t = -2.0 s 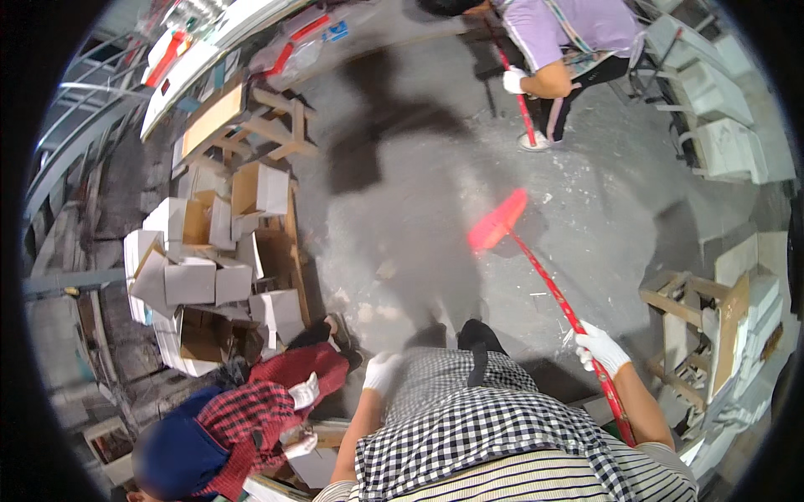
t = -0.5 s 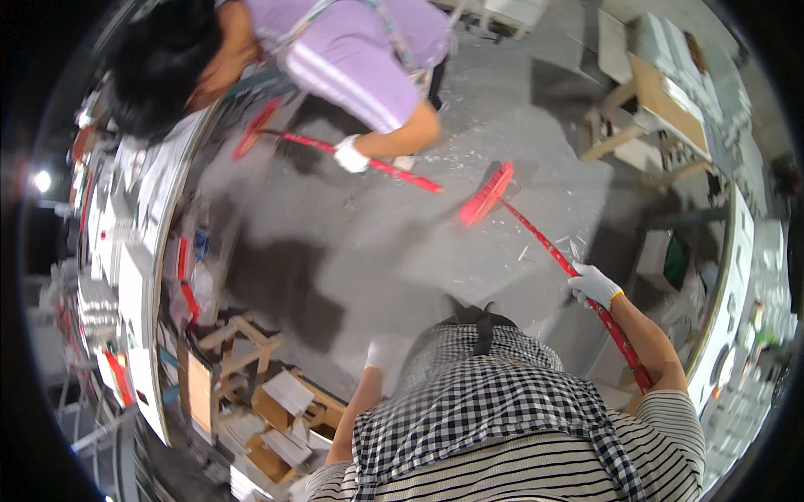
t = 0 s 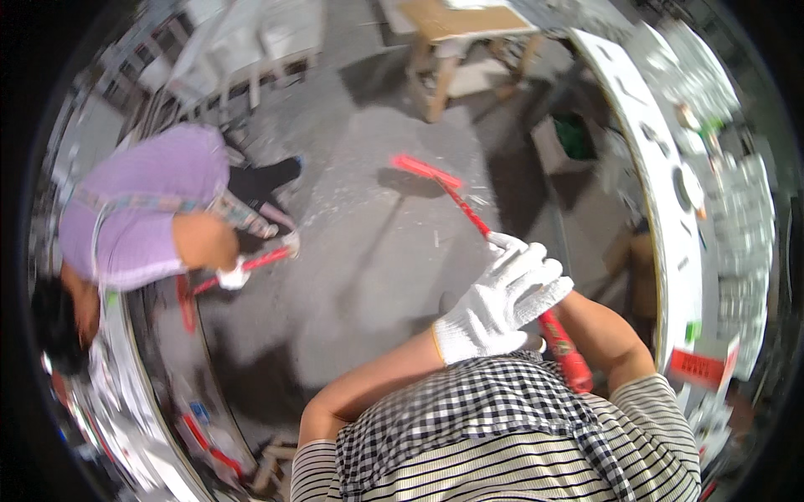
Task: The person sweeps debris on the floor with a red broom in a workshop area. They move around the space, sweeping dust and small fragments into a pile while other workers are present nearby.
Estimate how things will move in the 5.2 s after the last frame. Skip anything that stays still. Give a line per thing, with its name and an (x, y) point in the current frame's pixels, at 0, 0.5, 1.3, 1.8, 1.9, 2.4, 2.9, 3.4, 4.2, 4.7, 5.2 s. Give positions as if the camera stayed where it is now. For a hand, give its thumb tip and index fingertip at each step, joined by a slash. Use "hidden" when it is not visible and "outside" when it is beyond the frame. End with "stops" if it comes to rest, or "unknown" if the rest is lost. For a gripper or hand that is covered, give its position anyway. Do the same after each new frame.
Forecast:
red long-handled broom: (481, 226) (545, 264) (489, 187) (516, 224) (522, 231) (507, 192) (477, 161) (487, 160) (478, 141) (506, 245) (520, 271)
left hand: (534, 336)/(555, 278) (574, 253)/(559, 247) (529, 141)/(524, 142) (505, 149)/(506, 147) (516, 164)/(518, 162) (464, 150)/(462, 150) (385, 130)/(384, 130) (360, 112)/(361, 113) (392, 104)/(389, 102) (466, 168)/(465, 166) (488, 231)/(489, 231)
right hand: (492, 234)/(492, 244) (532, 260)/(531, 262) (446, 187)/(447, 190) (514, 243)/(514, 245) (520, 254)/(520, 254) (508, 203)/(509, 207) (447, 164)/(449, 171) (462, 159)/(463, 163) (442, 145)/(439, 148) (495, 261)/(495, 263) (534, 288)/(532, 288)

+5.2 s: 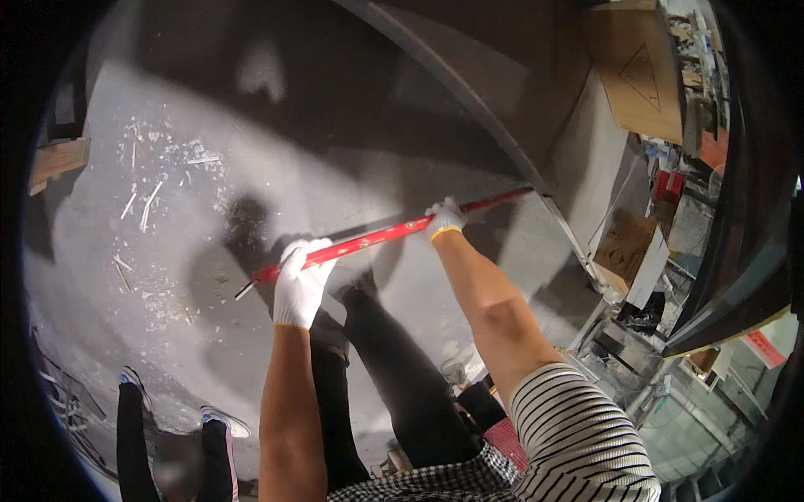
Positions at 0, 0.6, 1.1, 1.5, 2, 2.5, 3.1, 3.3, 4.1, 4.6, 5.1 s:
red long-handled broom: (421, 225) (352, 160) (316, 159) (270, 181) (260, 231) (276, 299) (270, 357) (268, 388) (460, 310) (395, 241) (346, 313)
left hand: (305, 249)/(306, 247) (268, 269)/(273, 264) (243, 271)/(247, 267) (237, 368)/(238, 362) (303, 479)/(302, 470) outside outside outside (357, 327)/(363, 318) (288, 306)/(297, 304) outside/(284, 497)
right hand: (456, 199)/(451, 198) (370, 113)/(376, 113) (331, 115)/(350, 110) (253, 195)/(267, 190) (253, 337)/(272, 327) (291, 431)/(303, 418) (281, 431)/(289, 423) (294, 488)/(300, 483) (480, 279)/(474, 283) (401, 219)/(402, 217) (302, 395)/(320, 384)

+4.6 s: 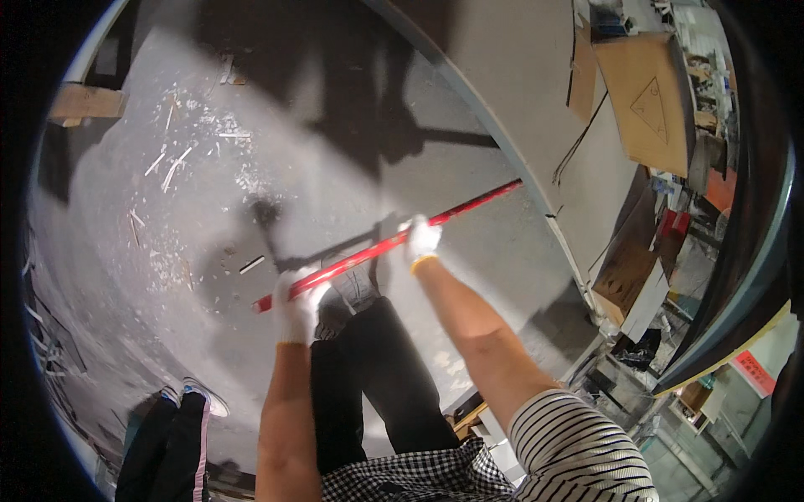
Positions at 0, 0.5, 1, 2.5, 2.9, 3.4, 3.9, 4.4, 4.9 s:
red long-handled broom: (407, 235) (348, 294) (288, 376) (411, 178) (347, 135) (343, 150) (323, 166) (327, 234) (325, 315)
left hand: (295, 275)/(304, 275) (242, 474)/(248, 469) outside (326, 203)/(336, 202) (296, 217)/(304, 210) (319, 255)/(326, 250) (304, 322)/(308, 316) (337, 455)/(345, 447) outside
right hand: (415, 218)/(416, 216) (289, 366)/(309, 360) (278, 488)/(286, 484) (446, 144)/(447, 152) (354, 83)/(362, 85) (338, 112)/(351, 105) (306, 186)/(320, 181) (320, 355)/(331, 347) (324, 358)/(329, 352)

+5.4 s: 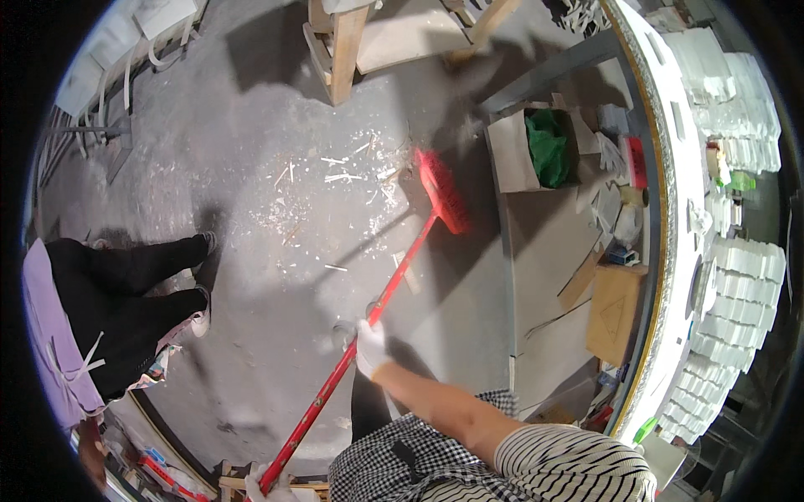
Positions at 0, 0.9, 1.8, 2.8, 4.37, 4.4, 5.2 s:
red long-handled broom: (379, 305) (409, 266) (416, 276) (317, 309) (410, 402) (405, 398) (161, 276)
left hand: (266, 470)/(260, 465) (309, 354)/(318, 351) (322, 386)/(334, 380) outside/(258, 498) (344, 490)/(357, 500) (345, 484)/(360, 496) unknown
right hand: (358, 323)/(362, 323) (424, 248)/(424, 252) (427, 254)/(425, 258) (300, 299)/(324, 286) (416, 351)/(411, 351) (415, 350)/(410, 351) (207, 228)/(208, 223)

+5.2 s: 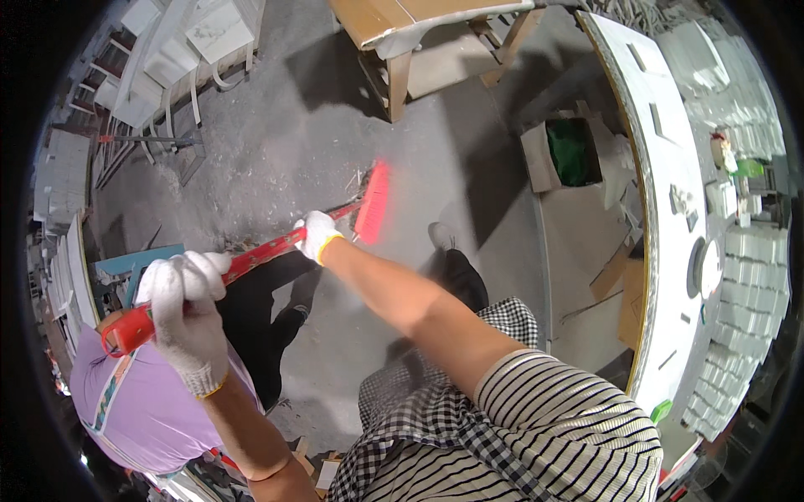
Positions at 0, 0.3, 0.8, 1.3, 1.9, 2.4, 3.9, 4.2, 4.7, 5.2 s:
red long-handled broom: (295, 236) (287, 168) (405, 158) (287, 157) (343, 179) (258, 189) (381, 224) (295, 135) (275, 100) (399, 121)
left hand: (182, 269)/(194, 297) (132, 126)/(156, 190) (266, 119)/(293, 153) (186, 102)/(201, 139) (196, 163)/(219, 189) (141, 189)/(155, 203) (395, 217)/(400, 220) (318, 108)/(319, 112) (326, 50)/(319, 55) (489, 99)/(488, 97)
right hand: (306, 217)/(307, 213) (279, 182)/(281, 181) (412, 176)/(411, 179) (289, 182)/(295, 178) (358, 192)/(362, 189) (276, 189)/(279, 191) (358, 141)/(361, 133) (264, 32)/(275, 33) outside (593, 78)/(568, 68)

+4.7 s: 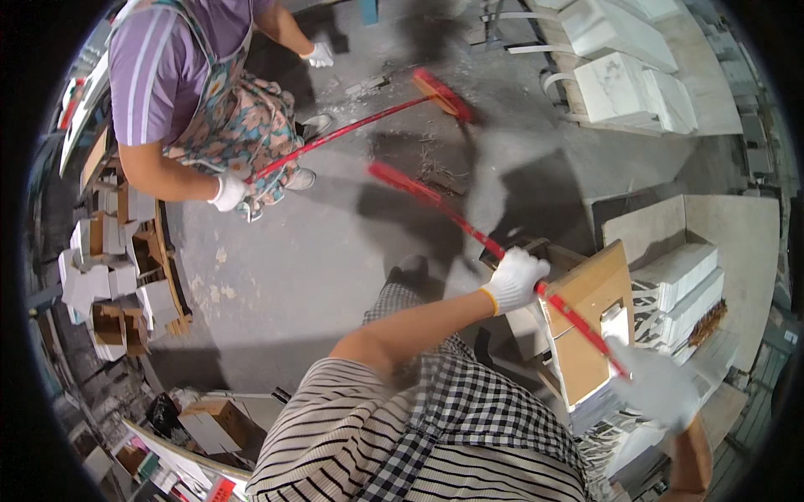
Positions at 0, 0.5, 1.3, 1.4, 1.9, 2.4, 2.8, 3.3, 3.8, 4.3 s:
red long-handled broom: (492, 248) (470, 308) (457, 280) (457, 273) (455, 282) (443, 266) (461, 265) (478, 268) (483, 259) (482, 248)
left hand: (538, 283)/(534, 278) (479, 388)/(482, 386) (445, 324)/(444, 325) (444, 311)/(444, 311) (448, 354)/(447, 352) (432, 321)/(433, 318) (451, 337)/(448, 334) (460, 346)/(459, 343) (471, 331)/(474, 329) (417, 248)/(418, 244)
right hand: (621, 378)/(618, 342) (487, 468)/(499, 449) (440, 403)/(459, 383) (441, 390)/(461, 370) (444, 439)/(461, 420) (428, 406)/(448, 386) (446, 425)/(464, 403) (456, 430)/(462, 416) (467, 403)/(474, 386) (468, 329)/(473, 316)

